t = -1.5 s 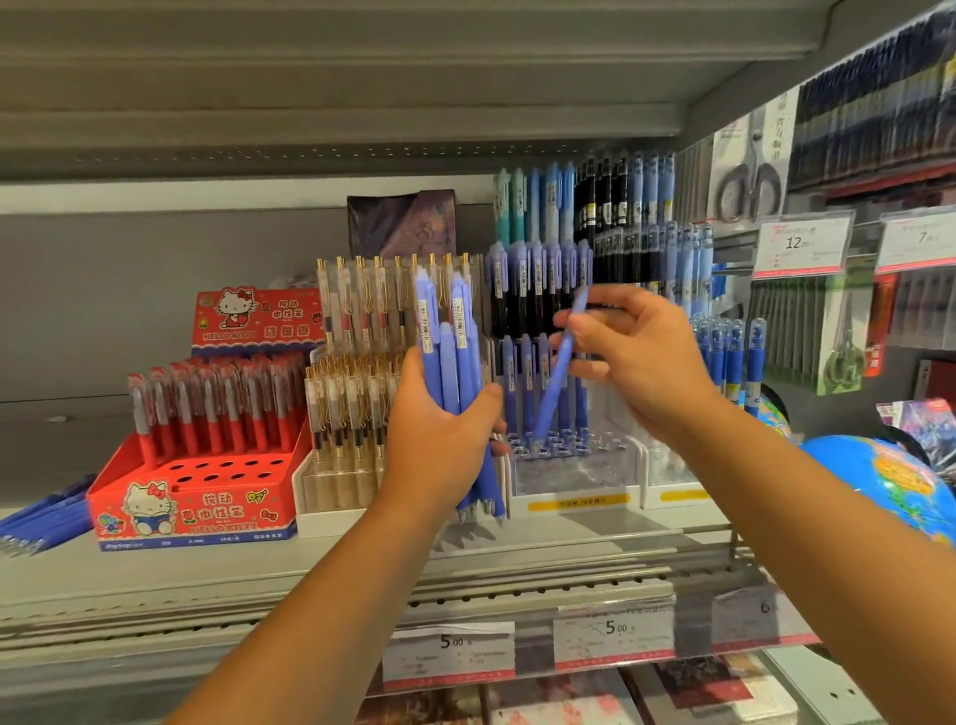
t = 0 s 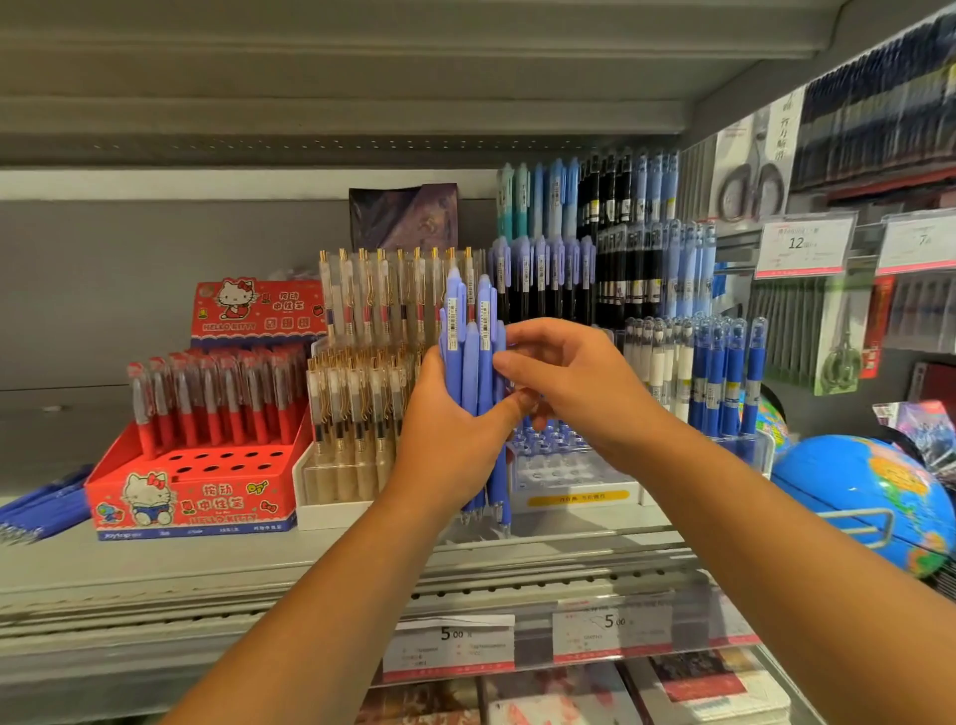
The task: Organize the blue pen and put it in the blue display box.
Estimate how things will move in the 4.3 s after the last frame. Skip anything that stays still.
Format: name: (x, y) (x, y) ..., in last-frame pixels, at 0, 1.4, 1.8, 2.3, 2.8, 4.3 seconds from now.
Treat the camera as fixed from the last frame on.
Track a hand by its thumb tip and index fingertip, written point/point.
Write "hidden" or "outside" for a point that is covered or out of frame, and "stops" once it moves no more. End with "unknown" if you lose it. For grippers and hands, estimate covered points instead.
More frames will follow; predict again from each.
blue pen: (499, 404) (514, 386) stops
blue pen: hidden hidden (500, 418) (514, 397) (556, 350) hidden
left hand: (527, 389)/(483, 340) (512, 367)/(466, 342) (526, 377)/(487, 341) (535, 386)/(504, 343) (500, 381)/(480, 351) (549, 412)/(504, 339)
right hand: (497, 357)/(490, 343) (511, 367)/(521, 344) (510, 360)/(492, 347) (526, 348)/(519, 344) (596, 298)/(592, 283) (512, 341)/(510, 321)

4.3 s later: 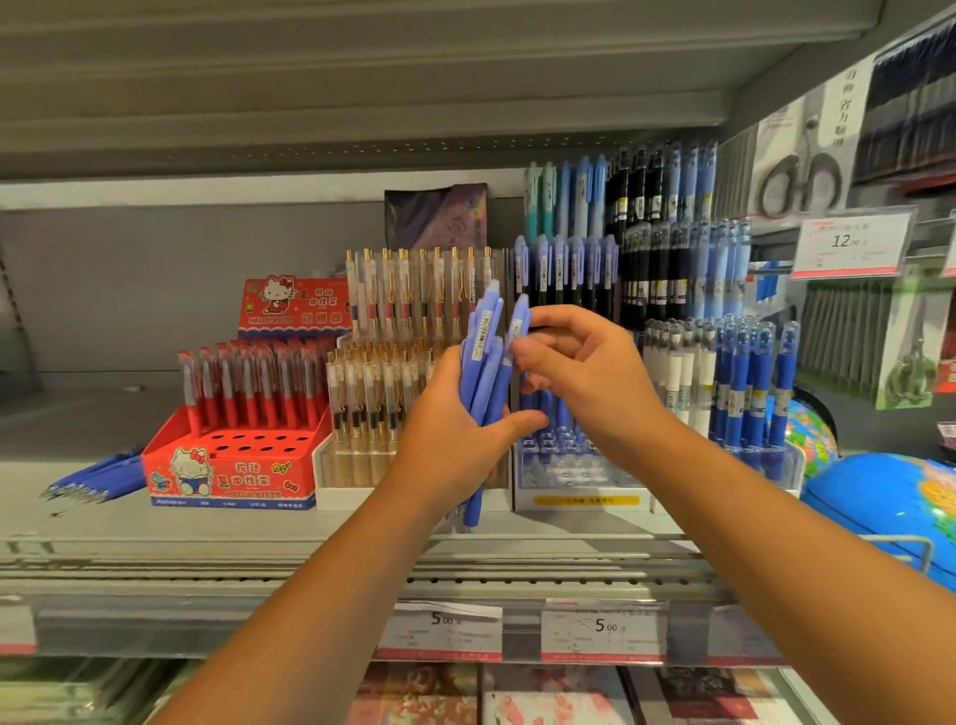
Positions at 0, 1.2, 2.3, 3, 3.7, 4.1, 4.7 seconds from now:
blue pen: (503, 377) (569, 382) hidden (561, 384) stops
blue pen: hidden hidden (500, 440) (593, 354) (583, 384) hidden hidden
blue pen: hidden hidden hidden hidden hidden (489, 415) (522, 399)
left hand: (548, 412)/(505, 339) (505, 385)/(498, 356) (523, 392)/(515, 350) (498, 377)/(493, 344) (514, 385)/(504, 348) (516, 385)/(501, 343) (505, 382)/(497, 357)
right hand: (515, 340)/(515, 321) (591, 362)/(584, 340) (518, 380)/(509, 386) (607, 292)/(616, 279) (594, 360)/(600, 335) (544, 348)/(539, 328) (541, 345)/(535, 351)

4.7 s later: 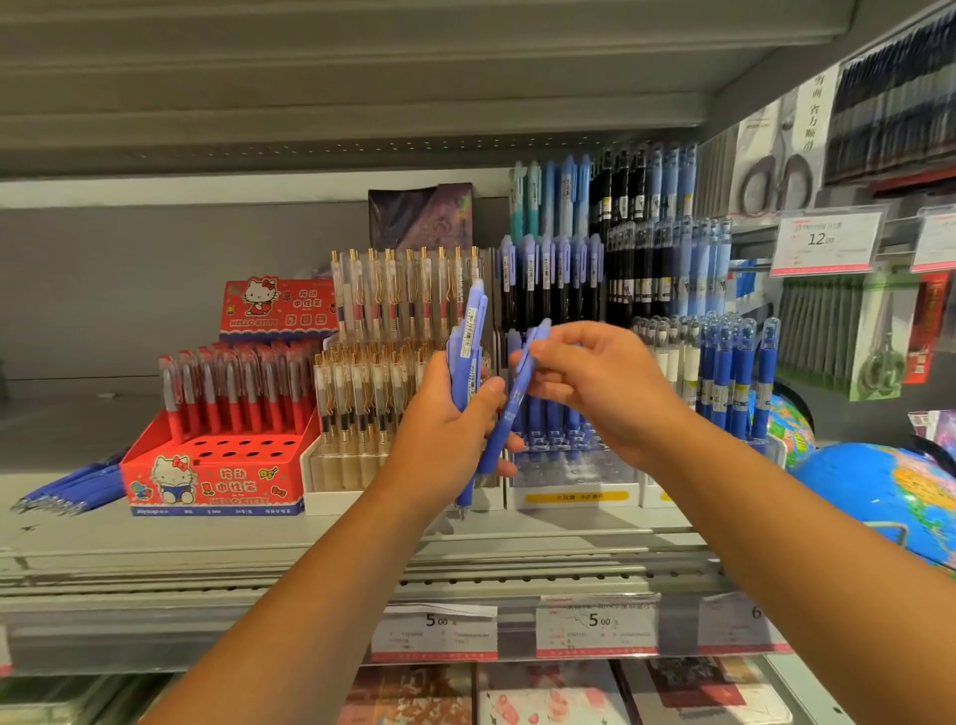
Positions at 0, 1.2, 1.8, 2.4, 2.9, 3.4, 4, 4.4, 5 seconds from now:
bunch of blue pens: (465, 389) (470, 395) (474, 395) (468, 392) (469, 389) (473, 388) (465, 391) (457, 373) (450, 370)
blue pen: (514, 398) (591, 380) (590, 381) (588, 382) (588, 382) (588, 382) hidden hidden hidden
blue pen: hidden hidden (500, 395) (606, 340) (607, 383) (608, 382) hidden hidden hidden
blue pen: hidden hidden hidden hidden hidden hidden (483, 413) (528, 379) (515, 384)
left hand: (496, 381)/(487, 356) (496, 381)/(496, 369) (508, 378)/(510, 368) (490, 376)/(496, 366) (491, 379)/(502, 364) (496, 380)/(510, 371) (494, 373)/(498, 352) (476, 366)/(493, 365) (471, 369)/(487, 368)
right hand: (532, 344)/(525, 349) (618, 358)/(602, 305) (499, 371)/(491, 359) (583, 323)/(600, 268) (633, 363)/(617, 286) (640, 362)/(634, 278) (497, 366)/(492, 359) (536, 316)/(539, 303) (504, 342)/(529, 329)

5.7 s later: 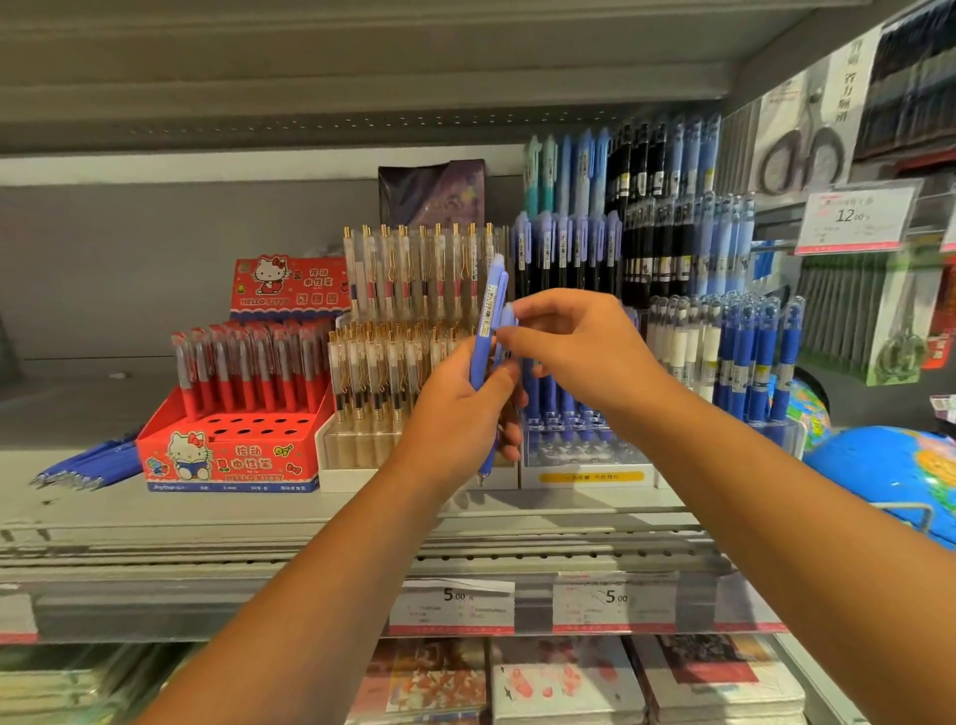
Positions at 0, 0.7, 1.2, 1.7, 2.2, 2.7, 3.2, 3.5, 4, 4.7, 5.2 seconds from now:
bunch of blue pens: (90, 465) (90, 465) (90, 465) (90, 465) (90, 465) (90, 465) (90, 465) (90, 465) (90, 465) (142, 467) (129, 465)
blue pen: (497, 386) (571, 336) (551, 366) (556, 365) (556, 365) (556, 365) (556, 365) hidden hidden hidden hidden
blue pen: hidden (482, 330) (512, 328) (525, 337) (575, 333) (579, 355) (572, 365) hidden hidden hidden hidden
left hand: (511, 357)/(526, 348) (468, 345)/(480, 364) (498, 344)/(509, 355) (514, 354)/(521, 350) (550, 345)/(538, 317) (562, 376)/(556, 282) (563, 357)/(557, 274) (404, 362)/(404, 350) (38, 437)/(27, 439) (150, 457)/(106, 459) (134, 452)/(83, 464)
right hand: (500, 328)/(500, 321) (592, 278)/(595, 259) (549, 329)/(551, 310) (581, 281)/(563, 282) (597, 276)/(601, 252) (589, 313)/(590, 292) (580, 340)/(580, 308) (458, 368)/(453, 350) (136, 433)/(138, 425) (150, 438)/(134, 430) (143, 450)/(168, 455)

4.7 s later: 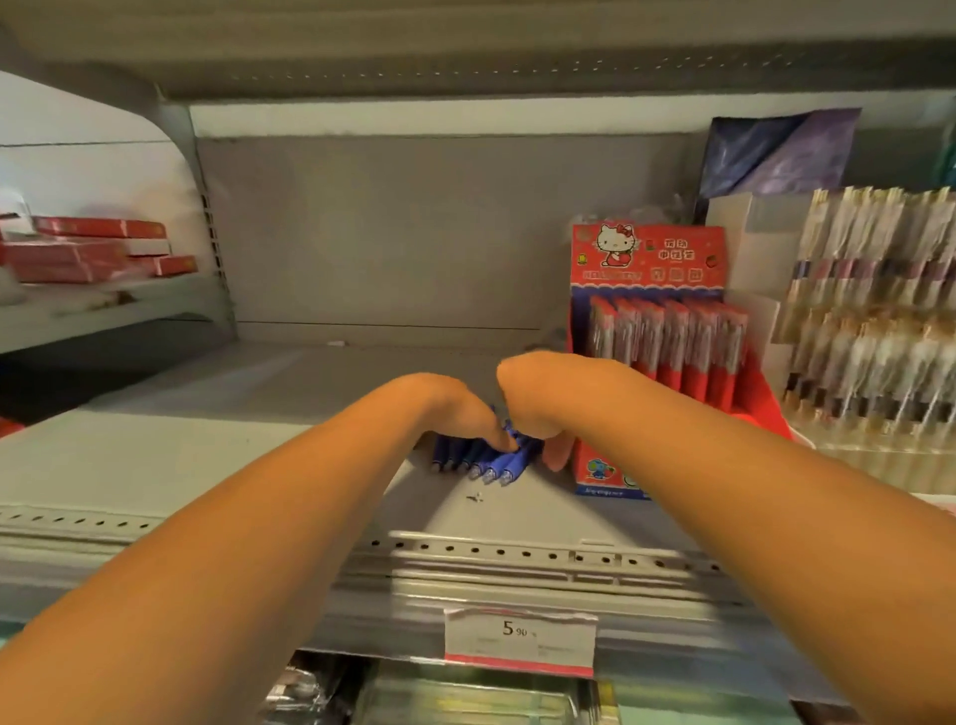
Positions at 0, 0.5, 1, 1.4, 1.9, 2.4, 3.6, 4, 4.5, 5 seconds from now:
bunch of blue pens: (482, 454) (480, 452) (487, 457) (542, 434) (578, 298) outside outside outside outside outside
blue pen: hidden hidden (549, 450) (545, 359) (765, 336) outside outside outside outside outside
left hand: (515, 447)/(468, 446) (506, 441)/(479, 454) (522, 457)/(483, 477) (501, 448)/(500, 445) (595, 330)/(592, 301) outside outside outside outside outside
right hand: (535, 428)/(537, 421) (516, 440)/(537, 446) (526, 410)/(529, 371) (547, 366)/(540, 346) (756, 352)/(735, 294) outside outside outside outside outside

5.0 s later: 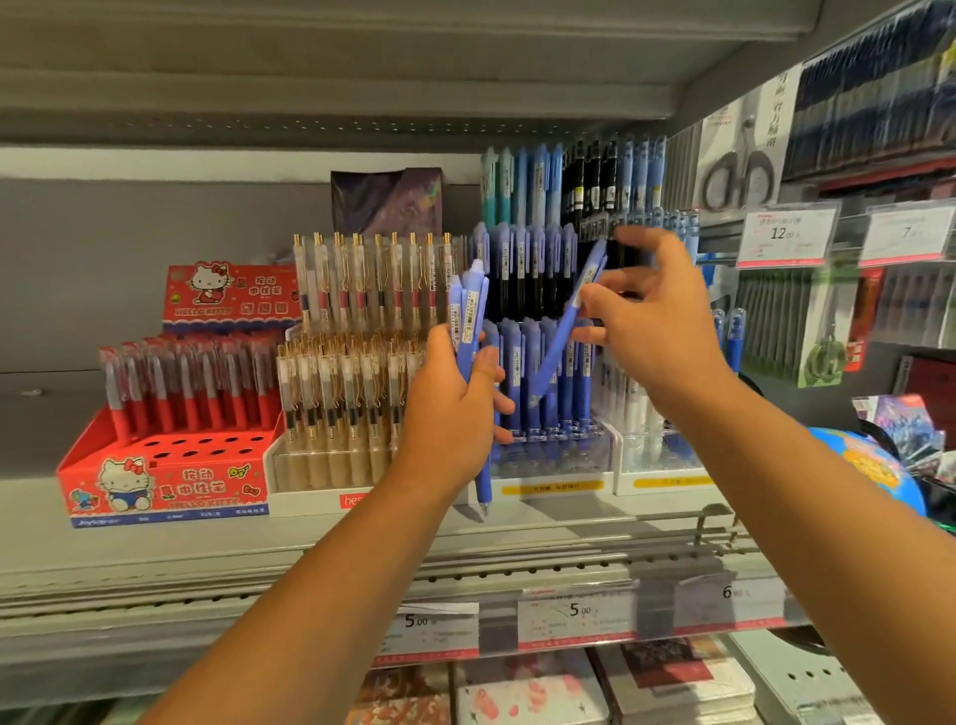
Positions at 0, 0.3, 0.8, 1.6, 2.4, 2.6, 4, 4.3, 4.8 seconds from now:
bunch of blue pens: (472, 374) (475, 370) (475, 369) (481, 376) (469, 351) (468, 348) (433, 345) (441, 344) (443, 349)
blue pen: (568, 318) (578, 350) (569, 374) hidden (571, 374) (571, 374) hidden hidden hidden
blue pen: hidden hidden hidden (505, 422) (591, 362) (589, 372) hidden hidden hidden
blue pen: hidden hidden hidden hidden hidden hidden (524, 357) (491, 386) (494, 385)
left hand: (488, 347)/(492, 333) (494, 341)/(489, 321) (500, 344)/(503, 332) (513, 347)/(514, 339) (489, 340)/(494, 328) (493, 341)/(503, 336) (463, 340)/(467, 357) (453, 357)/(454, 362) (466, 348)/(477, 347)
right hand: (588, 283)/(603, 246) (595, 317)/(586, 271) (594, 362)/(571, 312) (505, 401)/(503, 370) (593, 316)/(600, 301) (599, 342)/(605, 331) (528, 313)/(545, 280) (480, 367)/(500, 338) (515, 335)/(507, 320)

